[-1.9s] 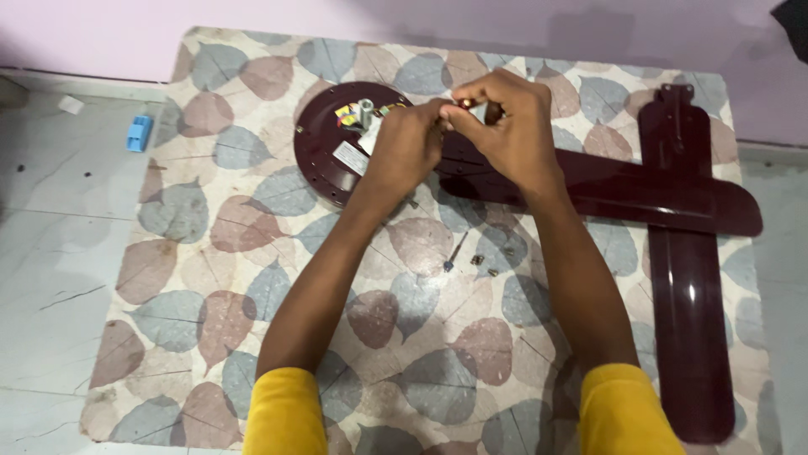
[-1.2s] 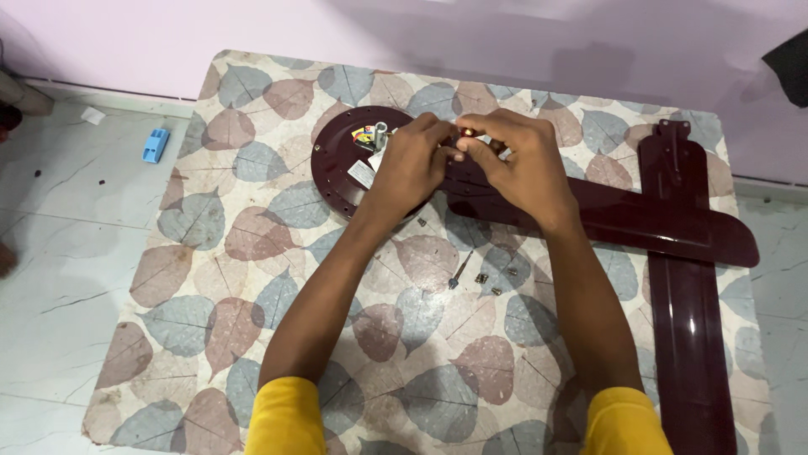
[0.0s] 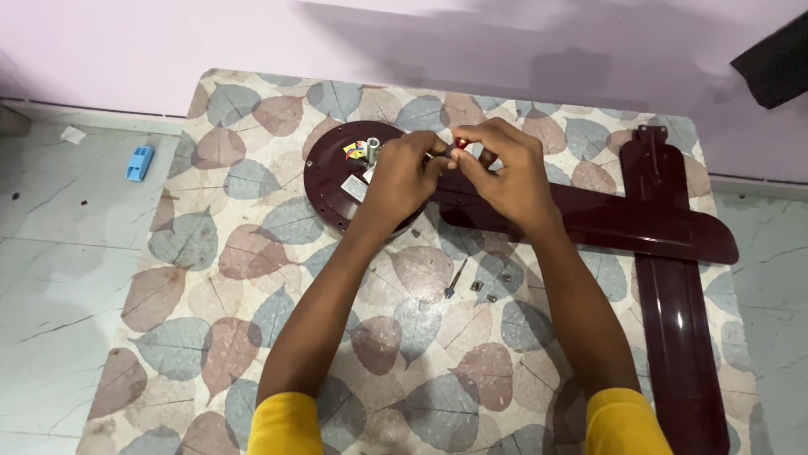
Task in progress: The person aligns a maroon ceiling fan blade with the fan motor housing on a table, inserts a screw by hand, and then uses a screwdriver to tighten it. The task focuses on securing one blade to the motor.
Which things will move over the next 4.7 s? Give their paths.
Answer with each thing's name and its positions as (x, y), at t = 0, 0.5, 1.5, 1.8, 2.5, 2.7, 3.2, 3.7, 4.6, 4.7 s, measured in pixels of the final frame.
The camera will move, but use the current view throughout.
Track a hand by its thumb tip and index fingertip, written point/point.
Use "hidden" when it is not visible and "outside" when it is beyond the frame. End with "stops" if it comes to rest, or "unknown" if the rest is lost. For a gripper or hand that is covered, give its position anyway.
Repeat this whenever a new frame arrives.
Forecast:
left hand: (449, 157)/(443, 150) (448, 160)/(446, 150) (444, 161)/(449, 129) (440, 161)/(448, 130) (442, 162)/(448, 133) (447, 160)/(445, 142) (447, 165)/(445, 159) (443, 171)/(447, 160) (436, 176)/(440, 168) (437, 177)/(440, 167)
right hand: (455, 154)/(455, 129) (452, 150)/(459, 135) (455, 139)/(466, 106) (454, 141)/(465, 107) (451, 144)/(461, 106) (452, 146)/(458, 110) (452, 151)/(464, 119) (447, 158)/(460, 131) (446, 167)/(448, 139) (446, 165)/(448, 137)

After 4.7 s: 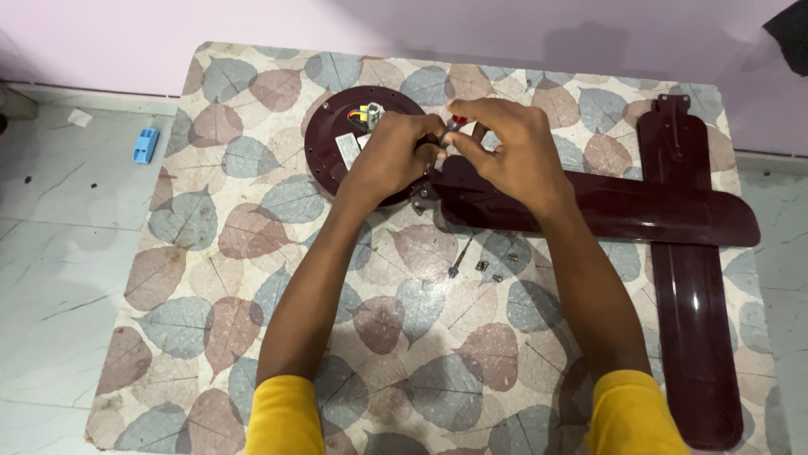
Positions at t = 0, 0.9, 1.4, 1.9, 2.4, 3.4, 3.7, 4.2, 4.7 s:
right hand: (448, 139)/(450, 108) (452, 135)/(456, 104) (448, 138)/(450, 109) (448, 141)/(448, 110) (448, 142)/(450, 112) (444, 142)/(446, 115) (444, 142)/(448, 115) (442, 137)/(450, 113) (439, 142)/(460, 125)

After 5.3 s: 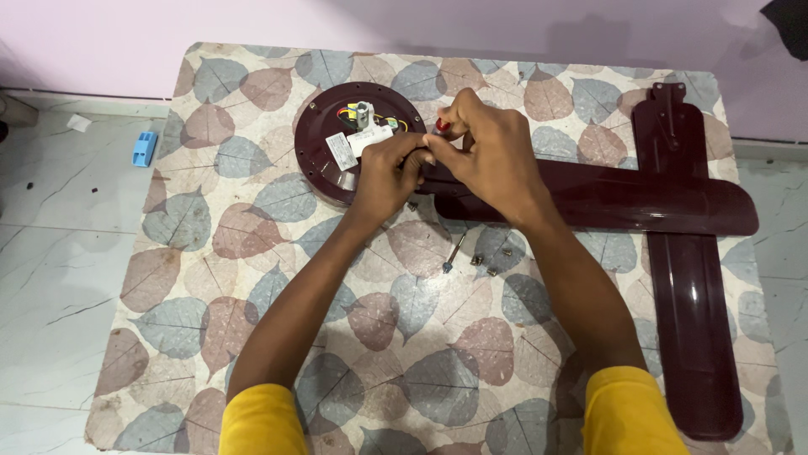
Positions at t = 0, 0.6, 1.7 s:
right hand: (430, 134)/(450, 124) (426, 150)/(434, 124) (433, 135)/(445, 125)

